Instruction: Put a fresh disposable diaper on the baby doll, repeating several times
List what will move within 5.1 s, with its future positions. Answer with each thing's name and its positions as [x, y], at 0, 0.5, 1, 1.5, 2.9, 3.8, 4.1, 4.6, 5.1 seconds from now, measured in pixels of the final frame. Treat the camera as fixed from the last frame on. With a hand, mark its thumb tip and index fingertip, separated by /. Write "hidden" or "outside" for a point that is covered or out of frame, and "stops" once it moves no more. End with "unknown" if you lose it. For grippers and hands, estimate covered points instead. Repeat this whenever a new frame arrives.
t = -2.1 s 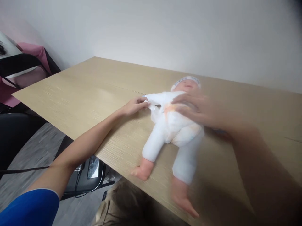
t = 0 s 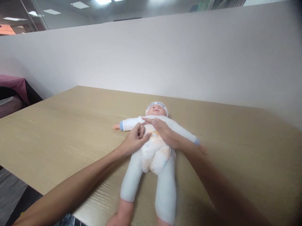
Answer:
baby doll in white suit: [154, 144] [154, 144] [154, 142] stops
left hand: [151, 133]/[141, 135] [148, 130]/[140, 133] [149, 181]/[144, 179] [145, 164]/[140, 168] [149, 161]/[145, 158] [150, 163]/[147, 163] [151, 163]/[151, 161] [150, 163]/[151, 158] [150, 163]/[149, 158]
right hand: [153, 121]/[142, 119] [152, 132]/[147, 125] [161, 222]/[150, 211] [162, 176]/[165, 170] [157, 170]/[157, 171] [160, 166]/[171, 163] [164, 166]/[170, 162] [163, 168]/[163, 163] [162, 165]/[165, 166]

